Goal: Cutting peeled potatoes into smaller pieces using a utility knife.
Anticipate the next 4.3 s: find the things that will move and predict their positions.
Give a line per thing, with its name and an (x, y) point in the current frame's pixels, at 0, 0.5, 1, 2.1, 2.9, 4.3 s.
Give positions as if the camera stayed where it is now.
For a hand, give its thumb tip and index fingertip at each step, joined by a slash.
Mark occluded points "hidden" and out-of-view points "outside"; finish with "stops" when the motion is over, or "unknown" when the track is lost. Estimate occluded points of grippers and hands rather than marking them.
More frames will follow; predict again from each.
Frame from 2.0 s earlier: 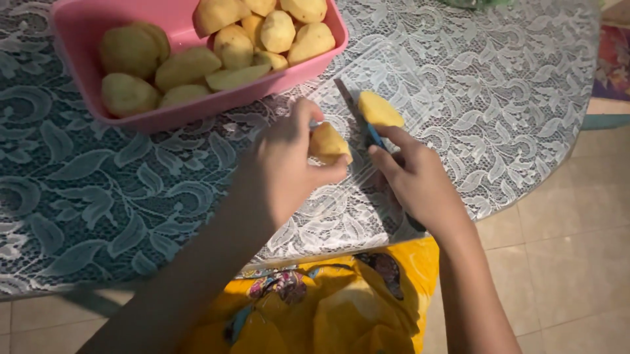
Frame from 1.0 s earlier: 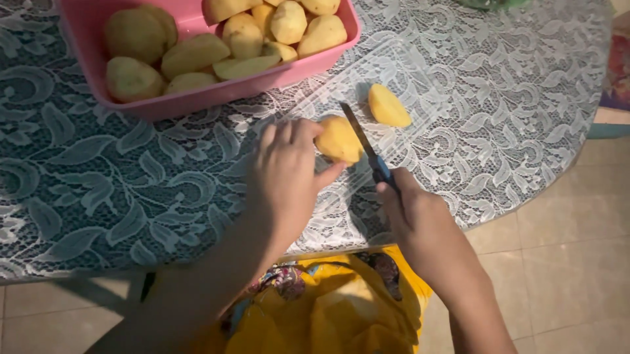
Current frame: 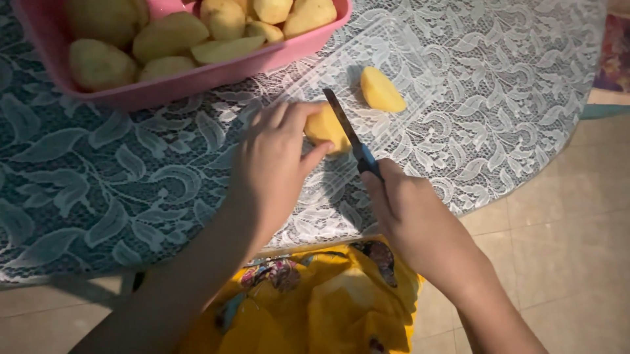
blue-handled utility knife: (366, 162) (359, 153) (366, 159) (362, 174) (466, 176) (448, 73)
peeled potato piece: (327, 129) (329, 124) (324, 127) (331, 132) (349, 130) (343, 100)
peeled potato half: (381, 90) (381, 90) (381, 90) (381, 90) (381, 90) (400, 87)
left hand: (334, 146)/(314, 109) (332, 144)/(323, 107) (327, 142)/(321, 109) (334, 145)/(321, 112) (352, 151)/(337, 96) (362, 117)/(332, 65)
right hand: (365, 180)/(380, 194) (349, 165)/(376, 191) (356, 173)/(385, 205) (359, 189)/(377, 204) (455, 183)/(460, 212) (435, 70)/(424, 89)

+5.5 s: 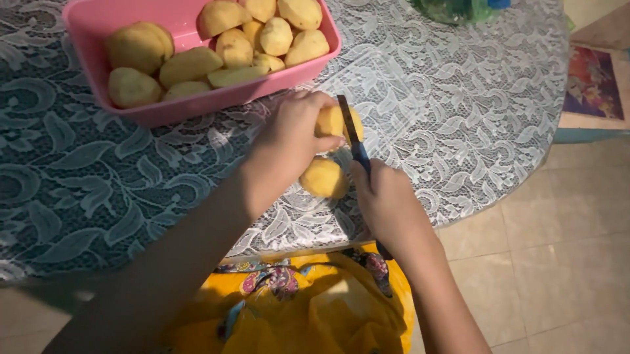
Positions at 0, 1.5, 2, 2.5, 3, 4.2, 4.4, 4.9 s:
blue-handled utility knife: (362, 162) (394, 175) (358, 176) (340, 172) (333, 163) (333, 175) (343, 193) (426, 160)
clear plastic cutting tray: (349, 123) (349, 123) (331, 126) (321, 123) stops
peeled potato piece: (337, 123) (328, 104) stops
peeled potato half: (324, 179) (330, 182) (302, 147) (303, 136) (301, 134) (304, 133) (305, 133) (310, 144)
left hand: (340, 144)/(332, 105) (339, 200)/(326, 155) (305, 164)/(288, 111) (307, 157)/(284, 120) (310, 154)/(284, 120) (310, 155)/(286, 126) (310, 155)/(286, 126) (327, 169)/(289, 111)
right hand: (353, 164)/(364, 184) (387, 182)/(392, 207) (355, 189)/(368, 208) (339, 187)/(351, 200) (335, 181)/(351, 191) (336, 188)/(358, 202) (341, 205)/(366, 224) (424, 166)/(440, 180)

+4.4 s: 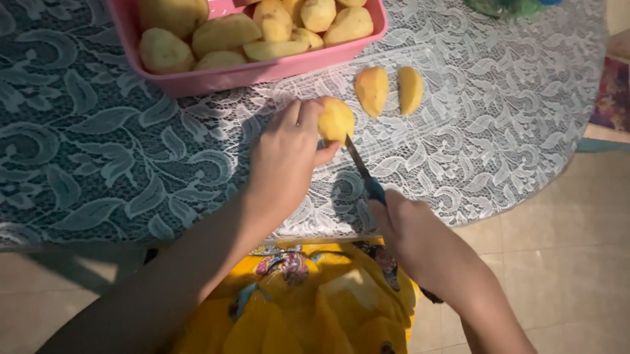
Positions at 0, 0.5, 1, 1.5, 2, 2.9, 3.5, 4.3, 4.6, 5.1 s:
blue-handled utility knife: (376, 194) (461, 167) (438, 157) stops
peeled potato piece: (371, 90) (371, 90) (374, 95) (380, 95) outside outside outside stops
peeled potato half: (335, 120) (340, 133) (339, 131) (336, 113) (349, 124) (349, 123) (349, 122) (259, 8) (224, 26) (224, 26)
narrow potato wedge: (409, 89) (409, 89) (416, 94) (381, 41) outside outside hidden hidden hidden hidden
small potato wedge: hidden hidden hidden hidden hidden hidden hidden (376, 34) (283, 30) (285, 21)
left hand: (338, 145)/(318, 111) (355, 163)/(324, 95) (343, 161)/(326, 111) (344, 142)/(345, 100) (334, 141)/(339, 116) (342, 145)/(341, 114) (324, 161)/(348, 116) (259, 53)/outside outside (192, 25)/outside
right hand: (366, 204)/(389, 225) (452, 170)/(465, 186) (383, 98)/(424, 76) (359, 108)/(389, 78) (305, 1)/outside outside (363, 52)/(361, 37) (373, 62)/(381, 29) (273, 10)/outside outside

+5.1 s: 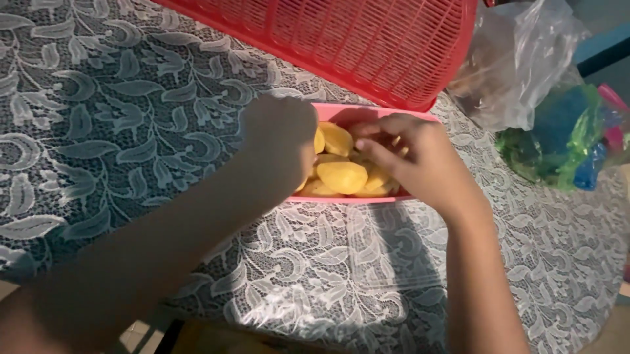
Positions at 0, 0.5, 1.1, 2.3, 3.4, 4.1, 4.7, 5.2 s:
blue-handled utility knife: (498, 294) (498, 294) (498, 294) (498, 294) (498, 294) (498, 278) (452, 290) (440, 286)
darker peeled potato half: hidden hidden (308, 141) (468, 186) (408, 230) (404, 247) (409, 248) (404, 243)
oval peeled potato half: hidden hidden hidden (476, 197) (433, 256) (456, 225) stops
left hand: (308, 155)/(297, 136) (311, 158)/(295, 134) (286, 152)/(276, 120) (319, 195)/(299, 152) (412, 244)/(406, 223) (404, 268)/(391, 225) (410, 272)/(395, 220) (403, 265)/(394, 227)
right hand: (364, 148)/(362, 134) (389, 159)/(388, 150) (300, 141)/(302, 135) (489, 174)/(450, 170) (434, 278)/(415, 253) (474, 282)/(505, 271) (442, 297)/(433, 304) (428, 293)/(428, 291)

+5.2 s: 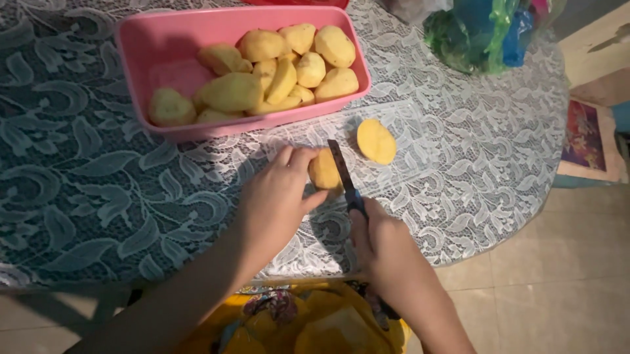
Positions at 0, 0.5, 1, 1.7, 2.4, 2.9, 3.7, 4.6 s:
blue-handled utility knife: (355, 205) (347, 184) (349, 188) (354, 208) (355, 222) (454, 228) (447, 143) (407, 178)
clear plastic cutting tray: (352, 157) (352, 157) (352, 157) (352, 157) (352, 157) (352, 157) (352, 154) (340, 152)
darker peeled potato half: (326, 170) (325, 171) (329, 166) (331, 166) (329, 163) (332, 165) (370, 157) (392, 145)
oval peeled potato half: (376, 141) (376, 141) (376, 141) (376, 141) (376, 141) (376, 141) (410, 141) (328, 152)
left hand: (328, 194)/(313, 156) (331, 197)/(309, 152) (313, 200)/(313, 153) (324, 195)/(309, 157) (333, 190)/(308, 154) (345, 194)/(310, 136) (372, 184)/(360, 137) (326, 165)/(305, 131)
right hand: (353, 217)/(356, 216) (339, 186)/(368, 218) (345, 198)/(366, 219) (354, 224)/(367, 227) (352, 231)/(364, 240) (444, 240)/(439, 244) (395, 147)/(417, 143) (390, 175)/(400, 166)

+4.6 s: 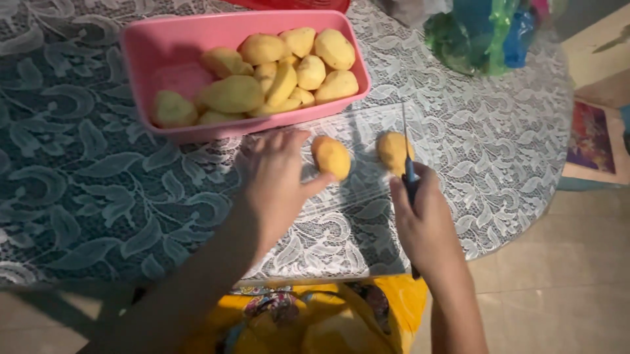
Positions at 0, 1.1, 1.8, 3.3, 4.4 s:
blue-handled utility knife: (411, 182) (362, 165) (370, 185) (386, 245) (425, 125)
left hand: (329, 170)/(308, 136) (337, 180)/(316, 145) (334, 181)/(316, 142) (340, 178)/(320, 146) (341, 188)/(324, 142)
right hand: (393, 178)/(403, 170) (348, 170)/(377, 193) (353, 195)/(385, 220) (379, 268)/(398, 268) (378, 174)/(404, 143)

